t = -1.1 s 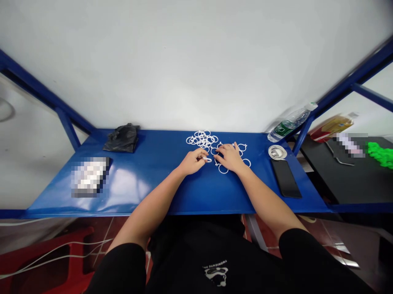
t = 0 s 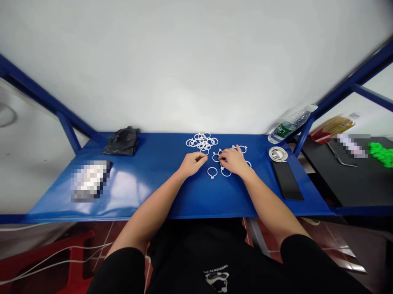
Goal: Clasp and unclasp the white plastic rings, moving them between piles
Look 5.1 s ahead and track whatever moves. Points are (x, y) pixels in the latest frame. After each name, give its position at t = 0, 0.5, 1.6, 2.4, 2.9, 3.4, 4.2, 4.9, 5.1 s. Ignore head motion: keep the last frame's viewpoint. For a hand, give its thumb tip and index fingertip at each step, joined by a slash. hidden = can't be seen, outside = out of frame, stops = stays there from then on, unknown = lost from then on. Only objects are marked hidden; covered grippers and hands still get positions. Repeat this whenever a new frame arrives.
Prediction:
white plastic ring: (204, 152) (206, 152) (204, 161) (205, 158) (201, 160) (210, 166) (209, 169) stops
white plastic ring: (216, 158) (216, 158) (216, 158) (216, 158) (220, 153) (223, 152) (222, 154) (217, 152) (217, 152)
left hand: (207, 158)/(207, 160) (204, 155)/(206, 150) (200, 157)/(204, 157) (200, 155)/(207, 154) (198, 158)/(203, 159) (209, 162)/(210, 162) (202, 160)/(199, 162) (200, 158)/(201, 150) (201, 157)/(203, 148)
right hand: (221, 160)/(219, 161) (212, 160)/(208, 161) (211, 162)/(208, 158) (215, 158)/(211, 158) (224, 150)/(218, 144) (224, 149)/(219, 145) (220, 153)/(216, 151) (219, 154)/(214, 154) (221, 154)/(215, 155)

